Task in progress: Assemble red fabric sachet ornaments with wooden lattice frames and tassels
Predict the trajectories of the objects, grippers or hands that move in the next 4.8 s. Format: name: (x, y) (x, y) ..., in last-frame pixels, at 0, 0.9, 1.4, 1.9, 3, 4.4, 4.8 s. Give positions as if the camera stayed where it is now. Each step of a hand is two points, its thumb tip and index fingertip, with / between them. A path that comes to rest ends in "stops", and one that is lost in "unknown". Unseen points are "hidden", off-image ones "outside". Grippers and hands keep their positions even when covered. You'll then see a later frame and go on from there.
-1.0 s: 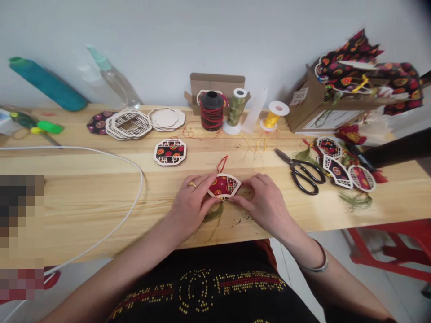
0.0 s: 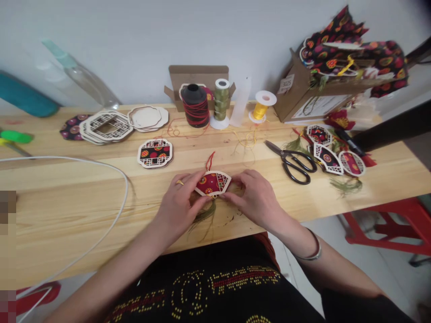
left hand: (208, 194)/(208, 171) (208, 194)/(207, 170) (207, 194)/(207, 170) (207, 195)/(207, 170) (207, 198)/(198, 175) (188, 198)/(205, 181) (206, 197)/(206, 181)
right hand: (223, 194)/(231, 183) (235, 180)/(230, 182) (238, 180)/(230, 176) (227, 189)/(216, 177) (225, 192)/(218, 182) (219, 195)/(214, 179) (218, 196)/(214, 181)

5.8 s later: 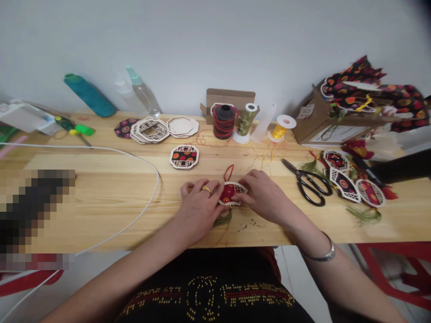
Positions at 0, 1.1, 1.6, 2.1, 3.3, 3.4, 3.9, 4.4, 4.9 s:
red fan-shaped sachet ornament with lattice frame: (230, 194) (231, 194) (231, 193) (229, 162) (229, 170) (233, 175) (233, 177) (226, 167) (227, 170)
left hand: (224, 201)/(224, 186) (223, 203)/(224, 187) (226, 202)/(225, 183) (234, 155)/(231, 148) (229, 161)/(232, 159) (232, 165)/(235, 162) (234, 168)/(236, 165) (225, 157)/(224, 155) (228, 159)/(228, 158)
right hand: (234, 194)/(239, 190) (236, 187)/(240, 192) (237, 182)/(240, 186) (238, 153)/(238, 157) (241, 156)/(235, 158) (248, 155)/(233, 155) (253, 154)/(245, 157) (347, 147)/(339, 158) (315, 188)/(309, 177)

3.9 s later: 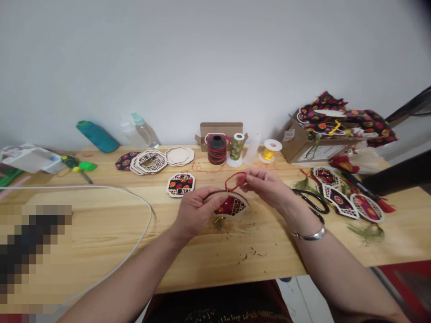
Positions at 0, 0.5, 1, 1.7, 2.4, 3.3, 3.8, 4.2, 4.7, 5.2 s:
red fan-shaped sachet ornament with lattice frame: (229, 205) (222, 194) (223, 197) (217, 189) (210, 187) (212, 188) (212, 185) (210, 184) (211, 180) (212, 180)
black scissors: (310, 201) (310, 201) (301, 198) (260, 189) (239, 219) (240, 220) (242, 207) (232, 224) stops
left hand: (229, 196)/(231, 191) (219, 185)/(220, 182) (223, 187)/(223, 184) (215, 186)/(221, 180) (212, 187)/(214, 182) (213, 184)/(216, 181) (213, 183)/(215, 180) (210, 185)/(214, 180) (212, 186)/(214, 179) (210, 189)/(217, 179)
right hand: (245, 181)/(239, 183) (330, 168)/(327, 177) (314, 208)/(306, 197) (256, 201)/(246, 188) (228, 223)/(247, 230) (230, 232)/(236, 232) (235, 213)/(232, 215) (232, 244)/(225, 235) (231, 243)/(227, 237) (234, 240)/(227, 235)

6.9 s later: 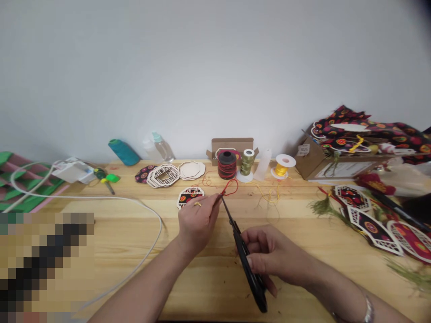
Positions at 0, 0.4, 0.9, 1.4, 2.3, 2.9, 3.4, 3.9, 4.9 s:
red fan-shaped sachet ornament with lattice frame: (220, 197) (221, 196) (221, 196) (220, 196) (221, 196) (221, 196) (217, 196) (225, 208) (230, 222)
black scissors: (242, 249) (242, 247) (243, 247) (246, 250) (245, 242) (245, 241) (250, 254) (264, 195) (254, 207)
left hand: (219, 200)/(220, 195) (221, 201)/(222, 195) (219, 200)/(221, 193) (218, 201)/(221, 193) (221, 203)/(224, 195) (220, 202)/(221, 194) (217, 199)/(218, 193) (225, 199)/(226, 198) (231, 212)/(234, 208)
right hand: (240, 271)/(235, 262) (239, 265)/(235, 258) (242, 267)/(236, 258) (244, 269)/(236, 258) (246, 255)/(237, 252) (248, 252)/(236, 253) (260, 279)/(243, 269) (264, 203)/(260, 201) (263, 214)/(248, 206)

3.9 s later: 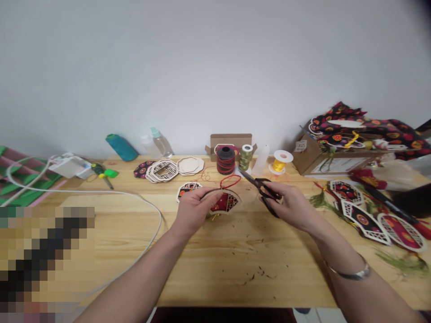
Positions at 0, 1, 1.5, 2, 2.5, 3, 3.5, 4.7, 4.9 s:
red fan-shaped sachet ornament with lattice frame: (223, 202) (228, 215) (230, 220) (229, 220) (229, 222) (225, 208) (223, 203) (218, 195) (217, 194)
black scissors: (261, 188) (251, 201) (251, 201) (252, 200) (252, 202) (255, 198) (255, 192) (250, 209) (250, 209)
left hand: (223, 193)/(225, 192) (229, 205)/(232, 201) (230, 207)/(233, 205) (230, 209)/(232, 206) (231, 210)/(233, 208) (225, 197)/(227, 195) (221, 192)/(224, 192) (217, 185)/(219, 186) (215, 183)/(218, 184)
right hand: (261, 197)/(257, 195) (260, 207)/(246, 199) (261, 209)/(245, 200) (262, 207)/(248, 198) (264, 209)/(249, 203) (265, 204)/(252, 196) (262, 199)/(254, 192) (221, 230)/(214, 218) (218, 228)/(224, 239)

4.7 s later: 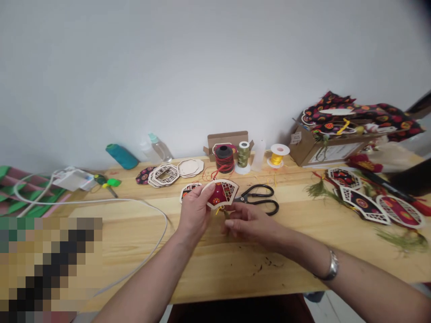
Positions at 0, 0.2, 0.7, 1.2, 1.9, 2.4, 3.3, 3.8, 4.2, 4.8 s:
red fan-shaped sachet ornament with lattice frame: (220, 193) (218, 191) (219, 195) (225, 198) (237, 211) (237, 212) (229, 205) (238, 222) stops
black scissors: (253, 198) (253, 198) (253, 198) (253, 198) (253, 198) (253, 198) (256, 188) (254, 198) (255, 200) (255, 201)
left hand: (218, 183)/(220, 184) (215, 181)/(218, 183) (215, 183)/(220, 185) (221, 188)/(225, 189) (234, 202)/(238, 199) (233, 199)/(236, 199) (229, 195)/(231, 192) (237, 210)/(240, 208) (239, 213)/(241, 211) (239, 214)/(241, 212)
right hand: (225, 226)/(218, 215) (223, 224)/(229, 234) (262, 289)/(247, 298) (272, 250)/(258, 257) (246, 196)/(237, 192) (246, 192)/(242, 191) (264, 197)/(260, 195) (261, 203)/(251, 198) (260, 206)/(251, 201) (262, 206)/(252, 202)

